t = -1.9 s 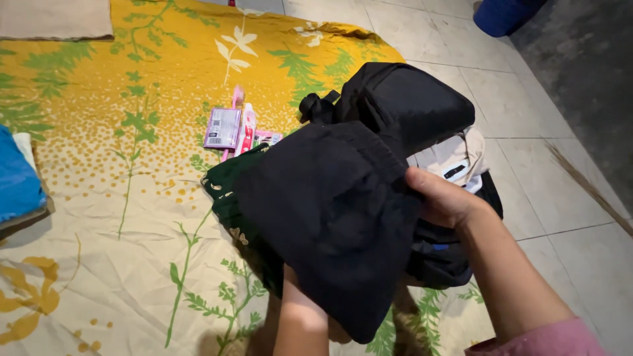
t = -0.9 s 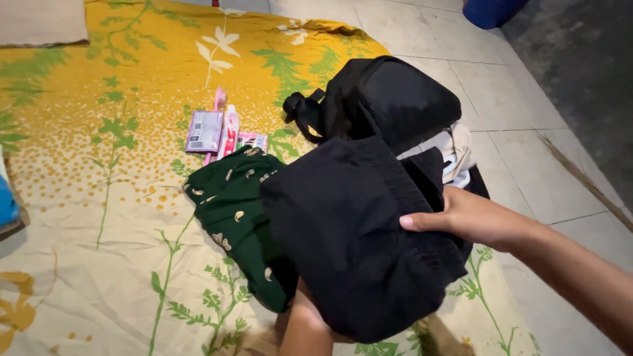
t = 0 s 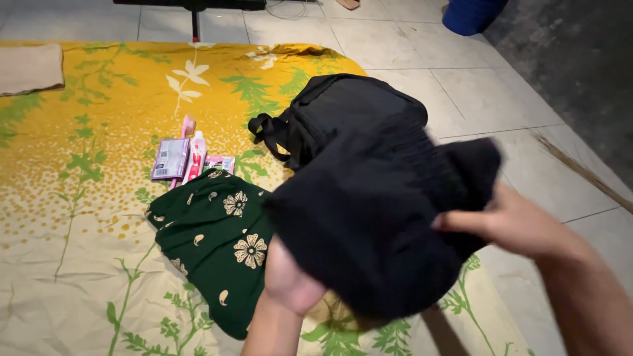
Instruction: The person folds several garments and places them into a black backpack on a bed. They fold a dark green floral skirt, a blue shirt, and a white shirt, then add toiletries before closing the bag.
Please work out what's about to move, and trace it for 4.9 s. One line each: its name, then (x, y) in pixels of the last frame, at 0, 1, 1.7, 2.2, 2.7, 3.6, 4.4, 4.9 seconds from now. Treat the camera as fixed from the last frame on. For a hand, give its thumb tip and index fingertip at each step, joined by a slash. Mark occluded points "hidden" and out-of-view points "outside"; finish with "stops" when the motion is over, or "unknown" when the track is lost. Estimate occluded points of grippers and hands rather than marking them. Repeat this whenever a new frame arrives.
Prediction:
folded black shorts: (376, 218) (381, 154) (357, 156) (363, 163) (364, 169) (357, 180) (354, 186) (364, 184)
black backpack: (361, 114) (361, 114) (371, 169) (372, 149) (364, 125) (355, 116) (360, 126) (363, 149)
left hand: (289, 207)/(331, 188) (308, 109)/(302, 86) (286, 118)/(286, 86) (301, 98)/(302, 63) (304, 73)/(308, 28) (299, 66)/(307, 16) (300, 57)/(301, 15) (280, 79)/(270, 60)
right hand: (438, 223)/(432, 200) (428, 146)/(415, 136) (374, 139)/(385, 89) (320, 163)/(342, 113) (316, 160)/(334, 124) (311, 135)/(315, 105) (321, 130)/(319, 96) (338, 137)/(349, 140)

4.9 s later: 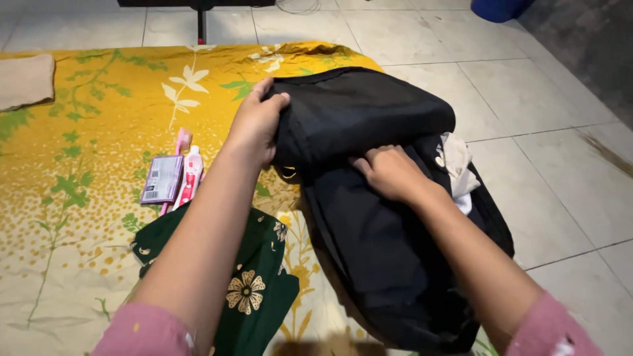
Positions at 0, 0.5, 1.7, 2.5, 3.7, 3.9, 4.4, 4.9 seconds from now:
folded black shorts: (386, 222) (387, 234) (392, 246) (398, 233) (382, 266) stops
dark green floral skirt: (242, 272) (242, 272) (242, 272) (242, 272) (219, 267) (225, 274) (178, 303) (155, 335)
black backpack: (386, 178) (386, 195) (386, 195) (386, 202) (382, 207) stops
left hand: (287, 101)/(278, 78) (314, 229)/(289, 211) (380, 321)/(373, 294) (373, 333)/(388, 322) (263, 248)/(246, 222) (253, 244)/(242, 224) (42, 326)/(71, 287) outside
right hand: (356, 163)/(369, 164) (445, 198)/(459, 191) (436, 238)/(428, 196) (362, 277)/(351, 232) (347, 272)/(345, 239) (340, 276)/(335, 249) (258, 259)/(277, 251) (283, 253)/(295, 242)

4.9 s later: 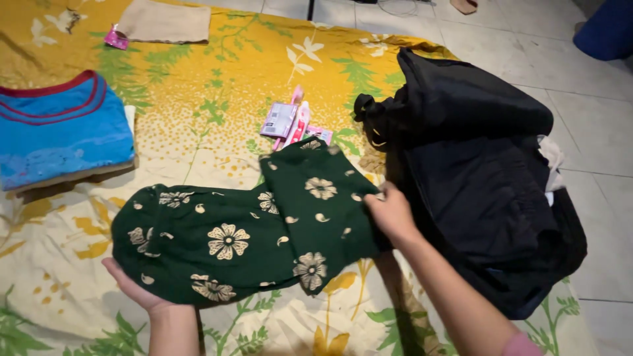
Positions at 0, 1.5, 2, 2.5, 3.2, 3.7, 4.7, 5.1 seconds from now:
dark green floral skirt: (257, 232) (268, 215) (273, 216) (327, 217) (337, 229) (325, 229) (307, 235) (298, 235)
left hand: (104, 261)/(126, 217) (84, 227)/(69, 223) (351, 262)/(325, 208) (314, 272)/(341, 231) (452, 192)/(463, 184) (450, 172)/(451, 162) (389, 143)/(396, 140) (369, 150)/(364, 153)
right hand: (367, 196)/(375, 192) (435, 143)/(419, 141) (458, 113)/(432, 126) (559, 106)/(527, 101) (535, 193)/(527, 203) (493, 207)/(473, 190) (426, 263)/(427, 218) (431, 250)/(430, 220)

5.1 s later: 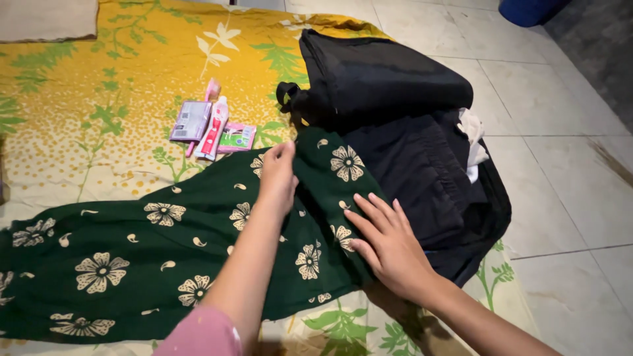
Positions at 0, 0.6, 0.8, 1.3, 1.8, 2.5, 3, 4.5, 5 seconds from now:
dark green floral skirt: (198, 252) (200, 243) (192, 246) (143, 262) (131, 260) (143, 252) (163, 246) (140, 257) (144, 255)
left hand: (289, 143)/(289, 145) (336, 193)/(322, 175) (337, 185)/(314, 170) (214, 194)/(225, 196) (30, 245)/(68, 233) (49, 248)/outside (102, 216)/(57, 194) outside (125, 245)/(79, 225)
right hand: (352, 244)/(348, 212) (364, 208)/(377, 180) (346, 214)/(348, 187) (243, 220)/(235, 208) (236, 222)/(232, 216) (229, 222)/(246, 210) (233, 217)/(239, 213) (226, 214)/(228, 201) (209, 216)/(215, 203)

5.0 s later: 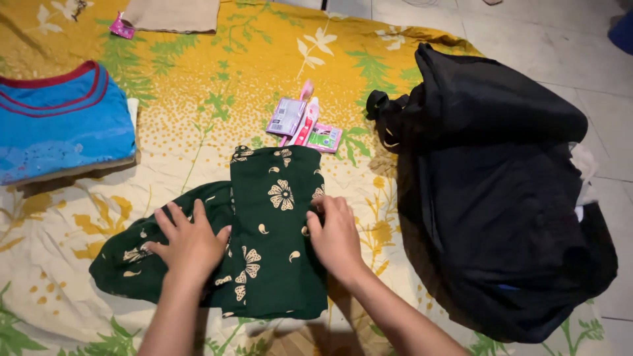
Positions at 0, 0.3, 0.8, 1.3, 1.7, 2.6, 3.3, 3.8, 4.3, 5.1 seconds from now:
dark green floral skirt: (247, 237) (248, 238) (249, 240) (256, 229) (245, 219) (225, 223) (231, 226) (229, 220) (241, 222) (240, 224)
left hand: (229, 225)/(195, 200) (221, 232)/(201, 222) (203, 241)/(161, 225) (182, 225)/(135, 205) (124, 194)/(92, 173) (158, 176)/(153, 157) (344, 213)/(330, 214) (274, 181)/(269, 161) (257, 187)/(251, 179) (235, 202)/(230, 183)
right hand: (311, 213)/(316, 202) (283, 219)/(300, 217) (268, 224)/(281, 216) (333, 196)/(339, 189) (360, 181)/(368, 171) (353, 210)/(381, 189) (412, 199)/(423, 197) (408, 207)/(426, 184) (399, 209)/(420, 209) (400, 202)/(412, 202)

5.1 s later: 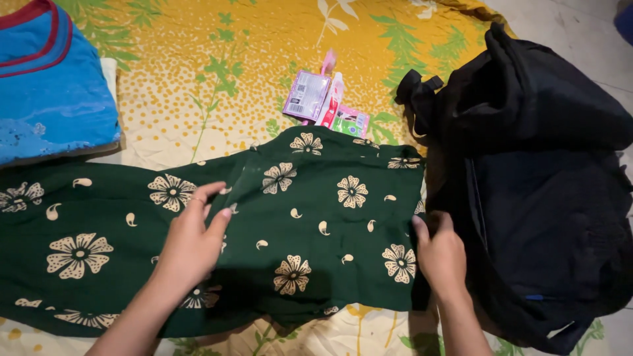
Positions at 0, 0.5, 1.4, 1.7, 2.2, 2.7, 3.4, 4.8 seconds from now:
dark green floral skirt: (232, 237) (229, 238) (223, 237) (212, 234) (167, 238) (164, 239) (254, 241) (231, 239)
left hand: (228, 213)/(222, 188) (220, 221)/(195, 193) (265, 249)/(269, 209) (277, 235)/(275, 197) (250, 216)/(245, 182) (239, 220)/(244, 185) (379, 206)/(356, 171) (216, 200)/(182, 160)
right hand: (418, 218)/(430, 218) (410, 214)/(432, 218) (418, 223)/(411, 223) (396, 198)/(392, 181) (304, 219)/(300, 204) (313, 212)/(335, 199) (395, 206)/(388, 182) (226, 253)/(230, 207)

